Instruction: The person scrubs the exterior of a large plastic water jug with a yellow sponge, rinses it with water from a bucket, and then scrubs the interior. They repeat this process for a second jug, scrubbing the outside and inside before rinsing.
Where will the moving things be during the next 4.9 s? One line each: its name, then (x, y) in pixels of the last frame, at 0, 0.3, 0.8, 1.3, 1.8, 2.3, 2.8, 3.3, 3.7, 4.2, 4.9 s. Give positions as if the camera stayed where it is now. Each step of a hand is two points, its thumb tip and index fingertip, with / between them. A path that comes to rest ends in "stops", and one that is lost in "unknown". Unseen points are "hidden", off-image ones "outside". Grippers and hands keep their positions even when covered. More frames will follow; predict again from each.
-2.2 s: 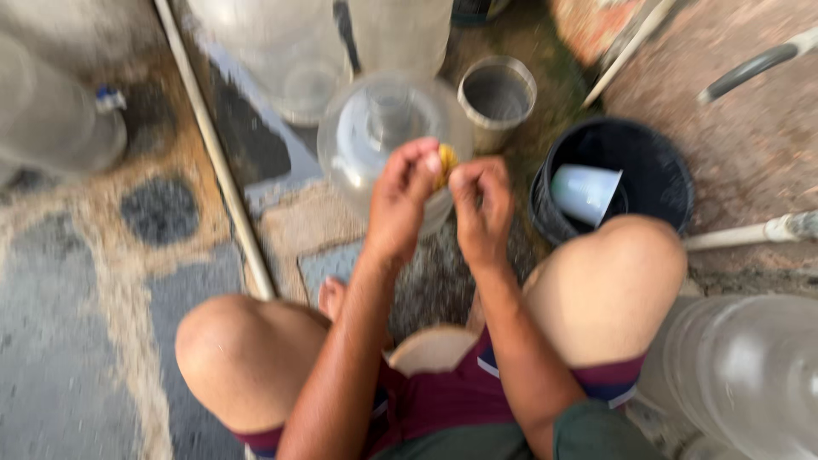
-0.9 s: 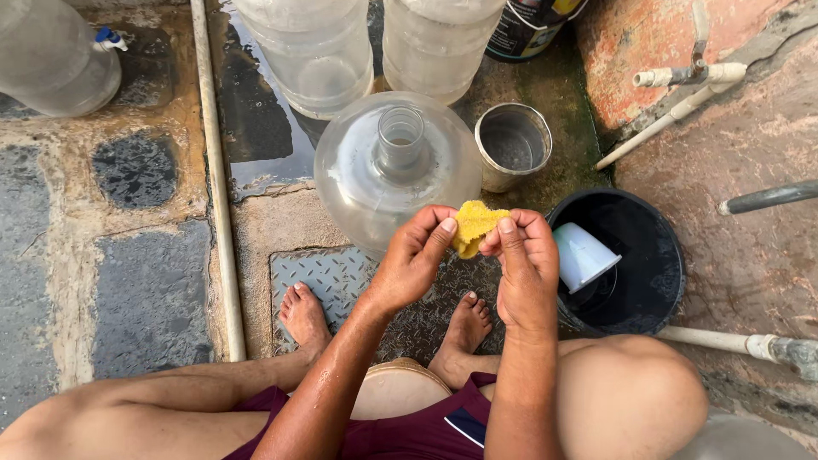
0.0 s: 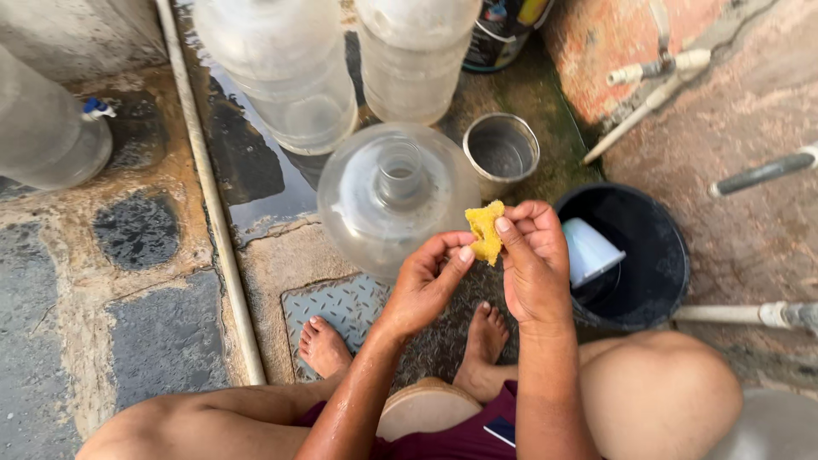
yellow sponge: (484, 231) (427, 184) hidden hidden hidden (402, 221) (355, 231) (313, 240) (306, 278) (318, 246) (383, 199)
clear plastic water jug with blue spigot: (397, 198) (397, 198) (391, 190) (409, 212) (359, 212) (362, 208) (348, 242) (338, 283) (345, 297) (342, 291) (365, 276)
left hand: (468, 254)/(470, 239) (383, 209)/(372, 204) (405, 159)/(380, 122) (438, 207)/(425, 153) (372, 188)/(336, 152) (402, 174)/(373, 147) (226, 244)/(203, 231) (196, 285)/(182, 266) (193, 288)/(178, 278) (179, 311)/(161, 290) (266, 245)/(250, 222)
right hand: (504, 220)/(516, 210) (452, 180)/(453, 165) (417, 129)/(425, 106) (439, 147)/(440, 130) (367, 153)/(358, 114) (405, 210)/(420, 170) (412, 198)/(404, 202) (354, 230)/(347, 204) (336, 260)/(324, 232) (363, 253)/(354, 232) (396, 198)/(379, 184)

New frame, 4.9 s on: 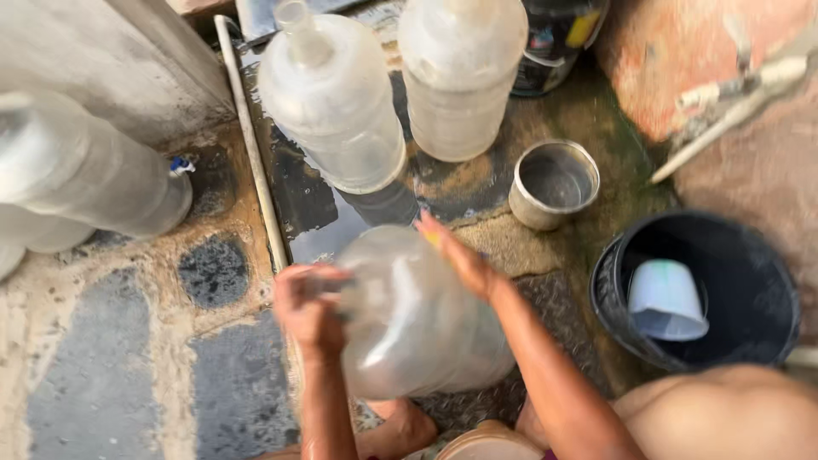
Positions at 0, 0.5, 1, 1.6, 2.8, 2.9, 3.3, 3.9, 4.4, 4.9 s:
yellow sponge: (432, 238) (478, 247) (382, 264) (481, 259) (471, 246) (469, 240) (465, 227) (471, 279) (460, 274) (460, 265)
clear plastic water jug with blue spigot: (415, 313) (408, 299) (413, 318) (380, 244) (384, 234) (381, 228) (378, 229) (378, 296) (380, 296) (382, 283)
left hand: (322, 297)/(308, 275) (307, 290)/(280, 290) (289, 321)/(267, 306) (341, 257)/(302, 243) (440, 213)/(432, 192) (440, 211)/(431, 190) (440, 213)/(430, 192) (450, 277)/(425, 248) (459, 290)/(443, 271) (462, 313)/(444, 293)
right hand: (445, 238)/(428, 222) (472, 262)/(466, 240) (409, 278)/(411, 254) (480, 275)/(472, 262) (475, 243)/(472, 232) (469, 242)/(471, 232) (462, 225)/(469, 212) (471, 282)/(481, 262) (461, 280)/(463, 256) (465, 263)/(460, 260)

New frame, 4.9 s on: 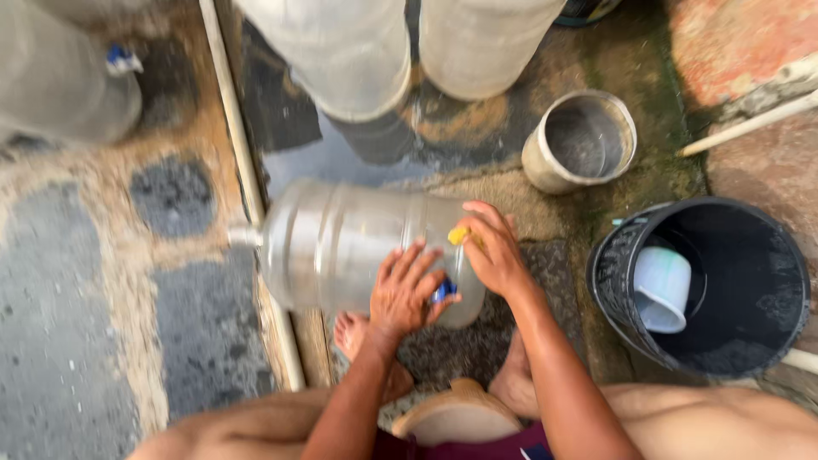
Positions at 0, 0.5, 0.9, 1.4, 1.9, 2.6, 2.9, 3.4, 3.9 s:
yellow sponge: (461, 236) (457, 297) (454, 284) (441, 290) (470, 228) (395, 261) (410, 260) (382, 234) (381, 219)
clear plastic water jug with blue spigot: (371, 252) (370, 245) (362, 236) (372, 232) (348, 216) (333, 193) (340, 202) (333, 199) (327, 193)
left hand: (458, 296)/(441, 272) (448, 301)/(439, 278) (415, 335)/(415, 295) (422, 299)/(420, 268) (374, 311)/(361, 284) (375, 256)/(351, 222) (370, 259)/(346, 226) (365, 268)/(340, 234) (352, 271)/(325, 238)
right hand: (467, 236)/(461, 230) (463, 290)/(464, 284) (473, 265)/(464, 260) (450, 291)/(449, 283) (475, 233)/(469, 222) (425, 256)/(410, 259) (430, 256)/(414, 254) (405, 238)/(394, 230) (403, 226)/(395, 221)

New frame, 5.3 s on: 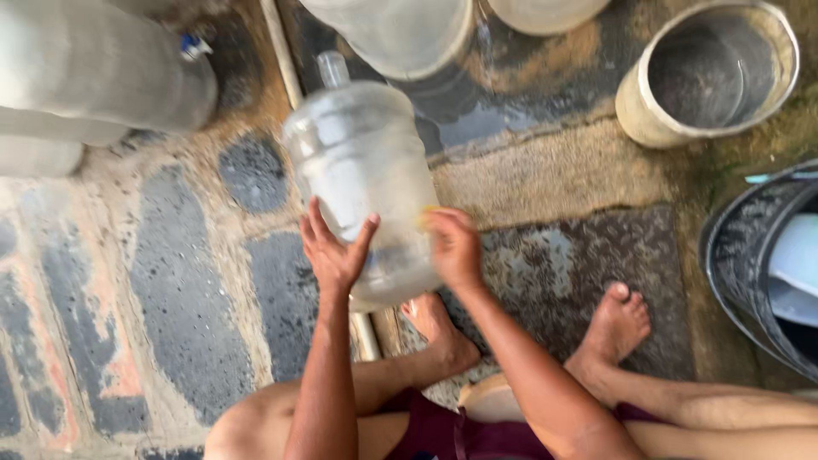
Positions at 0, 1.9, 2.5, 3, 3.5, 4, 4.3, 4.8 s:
yellow sponge: (427, 218) (438, 208) (431, 217) (418, 195) (434, 196) (449, 197) (458, 198) (532, 209)
clear plastic water jug with blue spigot: (364, 189) (387, 174) (379, 194) (406, 179) (394, 186) (382, 192) (446, 217) (428, 212)
pale blue plastic mug: (795, 266) (795, 266) (750, 239) outside (625, 232) outside (809, 275) (809, 275)
left hand: (375, 219)/(309, 196) (437, 205)/(432, 199) (431, 212)/(426, 203) (419, 204)/(409, 188) (466, 202)/(468, 193) (382, 173)/(374, 151) (432, 192)/(423, 152) (423, 186)/(415, 152)
right hand: (431, 230)/(425, 219) outside (768, 267)/(730, 238) outside (621, 232)/(597, 188) outside (475, 208)/(481, 167) (472, 163)/(473, 132)

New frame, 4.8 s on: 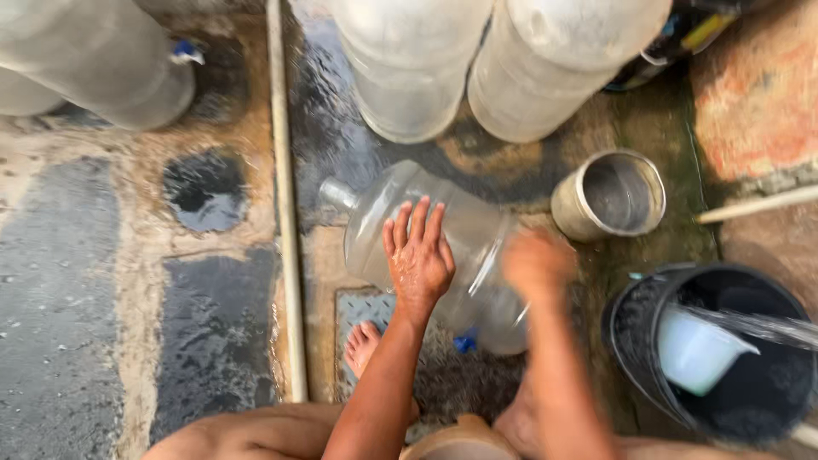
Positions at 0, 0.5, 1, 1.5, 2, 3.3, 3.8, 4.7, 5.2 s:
yellow sponge: (514, 272) (552, 291) hidden hidden hidden (617, 268) (603, 257) (574, 238) (588, 263)
clear plastic water jug with blue spigot: (441, 256) (444, 247) (455, 230) (457, 244) (507, 268) (530, 278) (552, 257) (534, 264) (543, 267)
left hand: (441, 232)/(442, 200) (430, 226)/(427, 199) (450, 236)/(426, 202) (373, 191)/(333, 194) (495, 216)/(474, 144) (577, 286)/(577, 223) (583, 257)/(625, 212) (544, 249)/(565, 198) (566, 275)/(599, 201)
right hand: (485, 221)/(487, 196) (565, 289)/(550, 287) (521, 235)/(540, 215) (513, 215)/(524, 198) (578, 168)/(550, 157) (616, 272)/(639, 263) (651, 317)/(615, 271) (591, 264)/(583, 245) (636, 263)/(601, 247)

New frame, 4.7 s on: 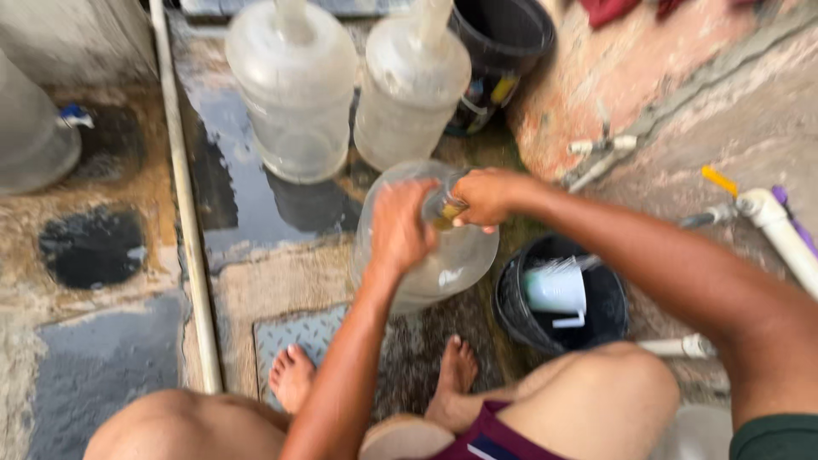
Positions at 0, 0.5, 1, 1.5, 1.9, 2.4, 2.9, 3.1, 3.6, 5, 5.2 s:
yellow sponge: (449, 213) (462, 231) (478, 229) (478, 222) (479, 217) (476, 205) (472, 225) (476, 205) (499, 177) (570, 219) (561, 283)
clear plastic water jug with blue spigot: (426, 236) (434, 241) (441, 230) (433, 238) (435, 241) (439, 241) (429, 229) (420, 232) (423, 227) (445, 209) (459, 208)
left hand: (429, 221)/(434, 180) (450, 242)/(457, 183) (433, 204)/(448, 173) (452, 237)/(484, 197) (445, 222)/(458, 192) (449, 224)/(459, 178) (421, 185)/(417, 163) (381, 181)/(380, 172) (442, 201)/(441, 174) (422, 176)/(432, 164) (445, 183)/(461, 151)
right hand: (464, 228)/(456, 219) (491, 221)/(468, 218) (515, 212)/(481, 221) (508, 222)/(475, 225) (504, 215)/(480, 216) (486, 217)/(482, 198) (505, 232)/(470, 219) (502, 227)/(464, 205) (489, 185)/(488, 203) (562, 209)/(562, 207) (556, 290)/(549, 267)

